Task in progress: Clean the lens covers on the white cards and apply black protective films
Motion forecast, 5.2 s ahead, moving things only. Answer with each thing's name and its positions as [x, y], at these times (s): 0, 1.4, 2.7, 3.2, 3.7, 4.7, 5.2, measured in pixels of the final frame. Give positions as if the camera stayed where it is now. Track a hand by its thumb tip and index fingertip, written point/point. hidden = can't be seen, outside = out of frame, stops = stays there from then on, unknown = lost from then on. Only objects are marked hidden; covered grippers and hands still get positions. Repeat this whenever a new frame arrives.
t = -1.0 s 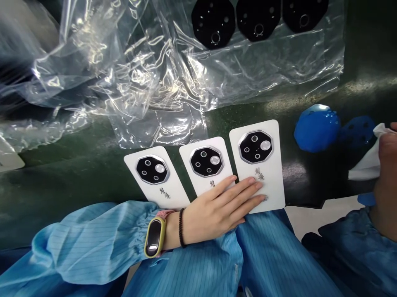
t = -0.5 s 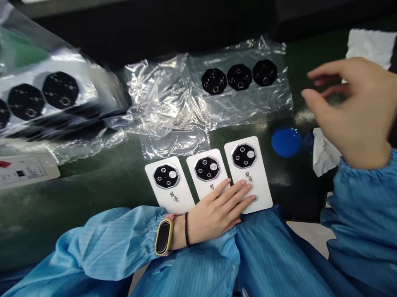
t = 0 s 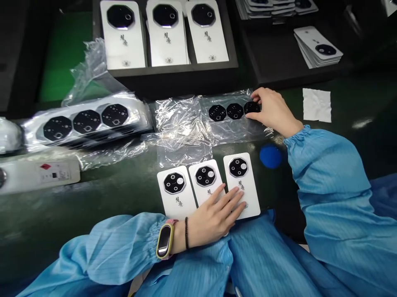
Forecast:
black octagonal film: [252, 109] [254, 155] [237, 168] stops
left hand: [237, 219]/[244, 202] [233, 179]/[227, 179] [238, 191]/[233, 190] [238, 195]/[238, 184] stops
right hand: [245, 116]/[245, 101] [257, 167]/[236, 136] [236, 162]/[240, 159] [236, 160]/[235, 163] [235, 160]/[235, 164] [237, 157]/[234, 164] [233, 158]/[235, 165]

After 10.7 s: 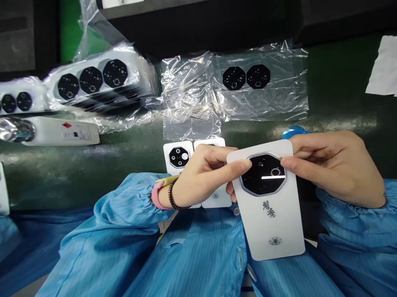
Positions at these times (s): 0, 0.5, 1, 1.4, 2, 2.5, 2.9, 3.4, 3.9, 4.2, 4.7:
white card with lens cover: [267, 200] [269, 201] [265, 192] [263, 170] [263, 159] [265, 168] stops
white card with lens cover: [213, 173] [213, 173] [213, 173] [213, 173] [213, 173] [210, 173] [224, 173] [220, 174] stops
black octagonal film: [264, 174] [264, 174] [264, 169] [268, 145] [267, 146] [262, 146] stops
black octagonal film: [258, 76] [258, 76] [258, 76] [258, 76] [258, 76] [258, 76] [258, 76] [257, 76] [258, 73] [259, 73] [239, 91]
left hand: [254, 163]/[242, 190] [252, 162]/[244, 193] [264, 158]/[246, 187] [256, 154]/[258, 167] [253, 153]/[251, 164] [223, 201]/[235, 194] [234, 204]/[248, 191] [230, 206]/[243, 191] [232, 206]/[241, 193] [232, 206]/[239, 192] [207, 173]/[213, 170]
right hand: [268, 163]/[275, 174] [268, 169]/[279, 175] [268, 162]/[271, 164] [297, 136]/[281, 129] [276, 154]/[279, 136] [267, 138]/[260, 120] [249, 87]/[253, 65] [244, 91]/[255, 67] [247, 88]/[252, 67] [245, 88]/[252, 68] [235, 108]/[214, 62]

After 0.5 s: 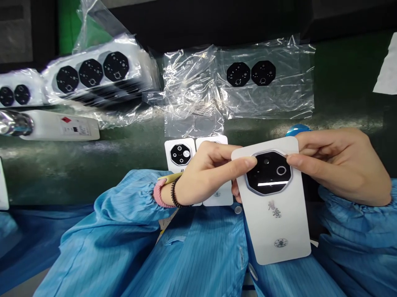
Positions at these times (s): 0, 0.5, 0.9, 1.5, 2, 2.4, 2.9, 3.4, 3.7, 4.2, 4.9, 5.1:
white card with lens cover: [272, 200] [269, 191] [267, 169] [267, 158] [268, 166] stops
white card with lens cover: [215, 171] [215, 171] [215, 171] [215, 171] [213, 171] [226, 171] [222, 172] stops
black octagonal film: [269, 172] [269, 168] [273, 143] [270, 144] [265, 144] stops
black octagonal film: [263, 73] [263, 73] [263, 73] [263, 73] [263, 73] [263, 73] [262, 72] [263, 69] [264, 69] [245, 87] [205, 148] [204, 147]
left hand: [259, 160]/[251, 192] [274, 155]/[252, 185] [263, 152]/[264, 166] [259, 151]/[256, 162] [225, 200]/[238, 192] [236, 202]/[251, 190] [233, 204]/[246, 190] [235, 205]/[243, 191] [235, 204]/[242, 191] [211, 171]/[216, 168] [199, 152]/[192, 156] [199, 152]/[192, 152]
right hand: [275, 167]/[286, 174] [276, 160]/[278, 162] [308, 134]/[291, 126] [283, 152]/[289, 134] [272, 136]/[265, 118] [254, 83]/[258, 61] [248, 87]/[261, 62] [251, 85]/[258, 63] [249, 85]/[258, 63] [240, 105]/[221, 55] [213, 155]/[153, 130] [211, 158]/[157, 133]

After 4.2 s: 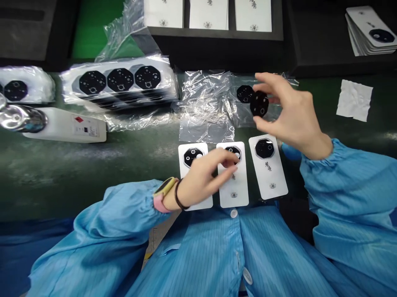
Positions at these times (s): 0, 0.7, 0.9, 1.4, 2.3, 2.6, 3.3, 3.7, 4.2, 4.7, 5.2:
black octagonal film: [259, 104] [234, 147] [231, 147] [233, 145] [230, 155] stops
left hand: [236, 167]/[239, 165] [226, 151]/[219, 155] [225, 151]/[218, 152] [225, 152]/[219, 153] [226, 182]/[233, 173] [227, 180]/[230, 172] [227, 179]/[229, 171] [227, 178]/[230, 170] [228, 178]/[229, 171] [229, 178]/[230, 171] [230, 181]/[231, 172]
right hand: [254, 116]/[247, 82] [237, 154]/[208, 129] [235, 156]/[209, 131] [236, 137]/[238, 132] [231, 145]/[229, 147] [231, 146]/[229, 149] [232, 145]/[230, 149] [234, 144]/[231, 149] [235, 143]/[232, 152] [235, 144]/[231, 153] [234, 145]/[232, 158]

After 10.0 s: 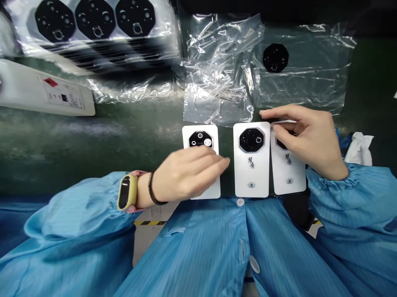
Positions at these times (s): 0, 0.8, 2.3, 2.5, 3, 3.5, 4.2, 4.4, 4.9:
white card with lens cover: [202, 162] [221, 167] stops
black octagonal film: [275, 58] [276, 54] [275, 54] [275, 54] [277, 51] [281, 47] [221, 152] [211, 145] [211, 137]
left hand: [219, 169]/[227, 164] [237, 193]/[247, 183] [234, 196]/[237, 191] [235, 196]/[238, 191] [234, 196]/[237, 192] [232, 196]/[239, 193] [217, 156]/[206, 163] [207, 152]/[197, 161] [202, 168]/[204, 168]
right hand: [271, 126]/[259, 117] [265, 73]/[287, 39] [267, 73]/[278, 43] [267, 71]/[275, 45] [267, 72]/[276, 45] [273, 63]/[277, 40] [226, 163]/[168, 145] [221, 147]/[195, 125] [215, 130]/[212, 129]

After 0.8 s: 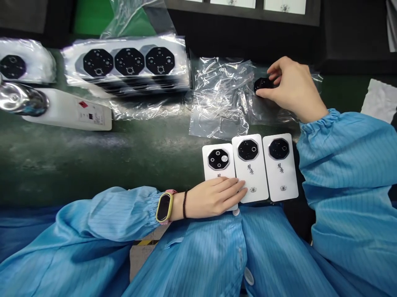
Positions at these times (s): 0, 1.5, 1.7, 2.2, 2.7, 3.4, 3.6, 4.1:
black octagonal film: [264, 86] [263, 86] [263, 86] [264, 84] [267, 81] [217, 166] [208, 161] [208, 153]
left hand: [237, 198]/[246, 190] [235, 201]/[237, 197] [235, 201]/[238, 197] [235, 201]/[237, 198] [233, 201]/[239, 199] [220, 164]/[210, 171] [212, 161]/[202, 169] [206, 176]/[208, 176]
right hand: [256, 98]/[271, 78] [258, 98]/[265, 79] [258, 97]/[263, 80] [258, 98]/[263, 80] [262, 92]/[264, 77] [227, 170]/[187, 154] [224, 157]/[205, 140] [218, 143]/[216, 142]

